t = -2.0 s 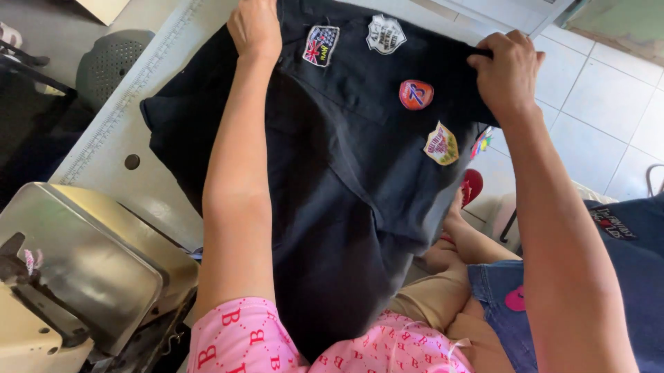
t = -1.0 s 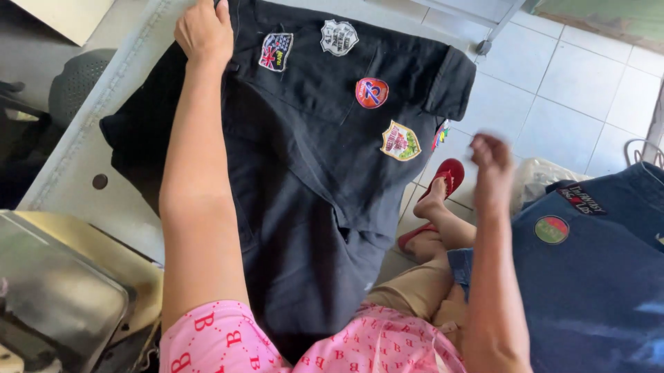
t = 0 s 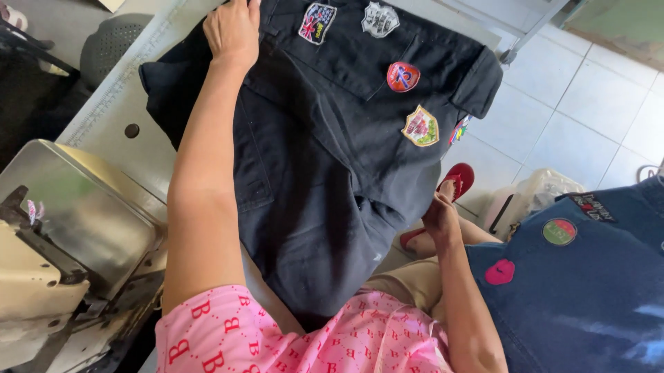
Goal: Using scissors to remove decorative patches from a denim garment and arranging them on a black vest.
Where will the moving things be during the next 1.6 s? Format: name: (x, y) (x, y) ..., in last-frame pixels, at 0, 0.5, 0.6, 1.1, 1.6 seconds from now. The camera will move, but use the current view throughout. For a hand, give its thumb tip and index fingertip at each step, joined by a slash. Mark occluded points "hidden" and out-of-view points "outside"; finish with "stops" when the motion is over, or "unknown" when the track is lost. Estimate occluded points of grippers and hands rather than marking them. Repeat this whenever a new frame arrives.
black garment with patches: (322, 145) (321, 149) (321, 150) (316, 158) (339, 134)
left hand: outside/(244, 11) (257, 13)/(233, 13) (262, 21)/(234, 9) (355, 129)/(319, 77) (350, 130)/(309, 76)
right hand: (428, 194)/(434, 197) (498, 217)/(497, 218) (488, 216)/(491, 212) (351, 208)/(351, 174) (531, 308)/(538, 286)

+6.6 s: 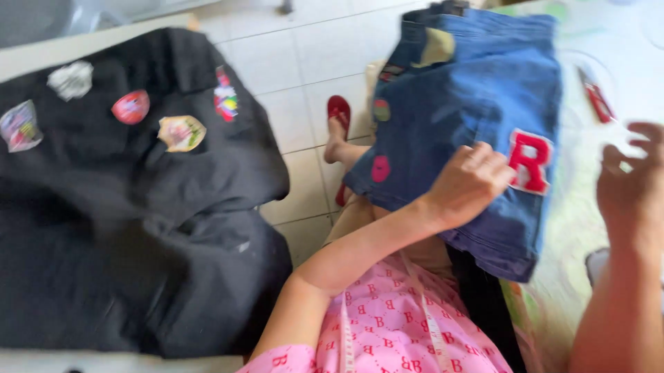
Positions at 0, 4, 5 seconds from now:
blue denim garment: (467, 130) (433, 170) (330, 221)
red letter R patch: (529, 162) (493, 163) (366, 185)
left hand: (504, 174)/(499, 182) (369, 264)/(375, 277) (379, 263)/(367, 269)
right hand: (615, 148)/(621, 134) (510, 86)/(516, 77) (376, 162)/(379, 165)

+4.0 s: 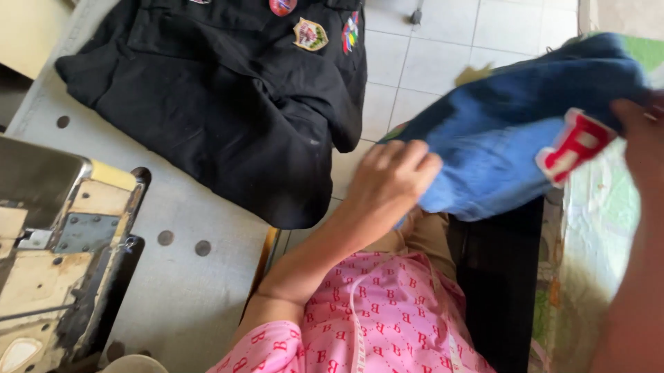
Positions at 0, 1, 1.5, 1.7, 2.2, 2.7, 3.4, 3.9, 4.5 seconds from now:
blue denim garment: (508, 135) (383, 164) (384, 157) stops
red letter R patch: (574, 146) (432, 143) (442, 141) (442, 135) (439, 130) stops
red-handled thread snips: hidden hidden (485, 164) (489, 165) (483, 154) (474, 162) (457, 151) (455, 152) (463, 157)
left hand: (419, 165)/(421, 173) (413, 213)/(397, 219) (441, 169)/(445, 162) (460, 164)/(455, 151) (449, 151)/(445, 154) (449, 151)/(445, 155) (446, 148)/(445, 152) (449, 147)/(447, 150) (442, 151)/(439, 154)
right hand: (620, 101)/(630, 96) (449, 131)/(449, 137) (458, 173)/(461, 166) (461, 172)/(464, 164) (456, 164)/(460, 158) (457, 168)/(468, 166) (446, 161)/(453, 159) (446, 164)/(454, 159) (448, 166)/(454, 164)

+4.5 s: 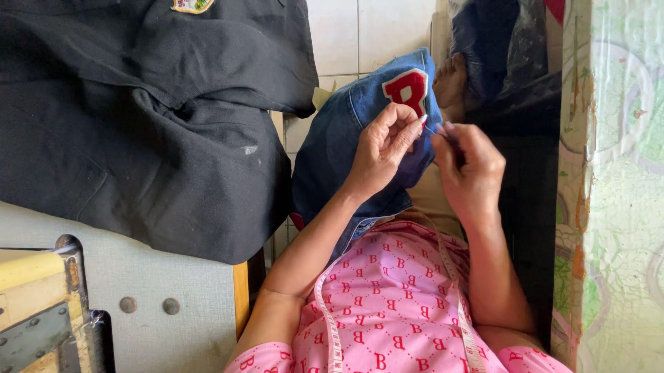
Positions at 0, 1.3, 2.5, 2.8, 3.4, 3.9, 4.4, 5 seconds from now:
red-handled thread snips: (449, 137) (462, 119) (432, 131) (431, 132) (453, 122) (454, 117) (452, 123) (432, 130)
right hand: (432, 136)/(441, 133) (436, 127)/(448, 126) (428, 137)/(433, 131) (427, 137)/(431, 132) (436, 132)/(448, 129) (430, 126)/(443, 115) (439, 125)/(451, 118) (426, 135)/(433, 131)

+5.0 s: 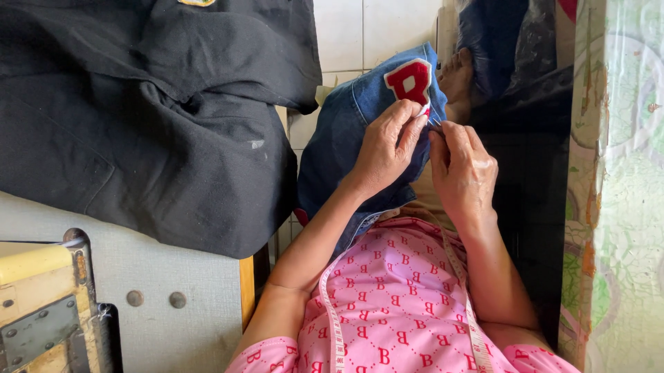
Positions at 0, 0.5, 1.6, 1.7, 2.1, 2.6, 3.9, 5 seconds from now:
blue denim garment: (353, 143) (352, 143) (347, 148) (345, 153) (354, 150) (362, 136) (352, 157) (364, 157)
red letter R patch: (410, 88) (410, 87) (409, 87) (411, 87) (422, 87) (427, 83) (421, 100) hidden
red-handled thread snips: (438, 127) (438, 127) (461, 107) (467, 104) (471, 106) (477, 109) (480, 120) (452, 102)
left hand: (426, 116)/(424, 121) (422, 115)/(422, 118) (429, 123)/(430, 114) (435, 116)/(433, 108) (437, 114)/(437, 111) (450, 113)/(453, 90) (424, 117)/(412, 113) (434, 103)/(423, 105)
right hand: (431, 132)/(438, 128) (432, 133)/(439, 126) (440, 118)/(450, 118) (444, 117)/(454, 121) (454, 107)/(467, 111) (458, 113)/(471, 132) (447, 128)/(455, 117) (436, 105)/(448, 99)

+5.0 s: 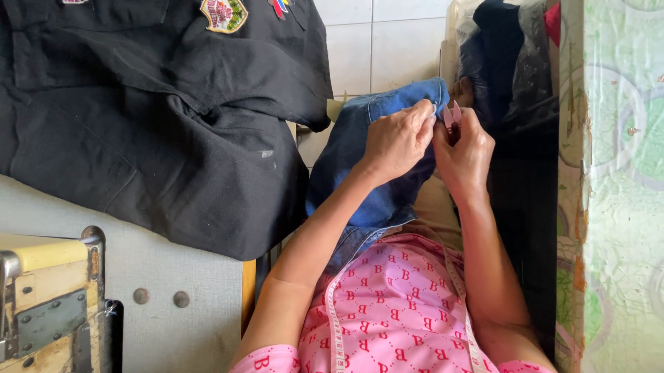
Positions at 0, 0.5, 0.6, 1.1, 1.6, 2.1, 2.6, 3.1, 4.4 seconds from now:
blue denim garment: (368, 171) (371, 173) (371, 173) (370, 171) (368, 174) (370, 174) (362, 163) (364, 168) (386, 166)
red letter R patch: hidden (407, 136) (407, 137) (406, 152) (410, 156) (402, 142) (415, 138) (409, 119) (379, 100)
red-handled thread snips: (452, 122) (465, 118) (470, 123) (464, 127) (441, 109) (445, 101) (446, 144) (448, 147) (474, 150)
left hand: (434, 121)/(424, 124) (406, 122)/(405, 128) (406, 126)/(404, 131) (416, 109)/(407, 116) (421, 118)/(410, 127) (398, 121)/(398, 124) (443, 182)/(405, 146) (405, 140)/(401, 137) (370, 106)/(359, 104)
right hand: (437, 125)/(448, 119) (443, 121)/(450, 126) (443, 127)/(449, 128) (444, 131)/(453, 126) (429, 113)/(440, 117) (426, 104)/(430, 107) (425, 148)/(432, 147) (418, 155)/(434, 152) (445, 153)/(460, 155)

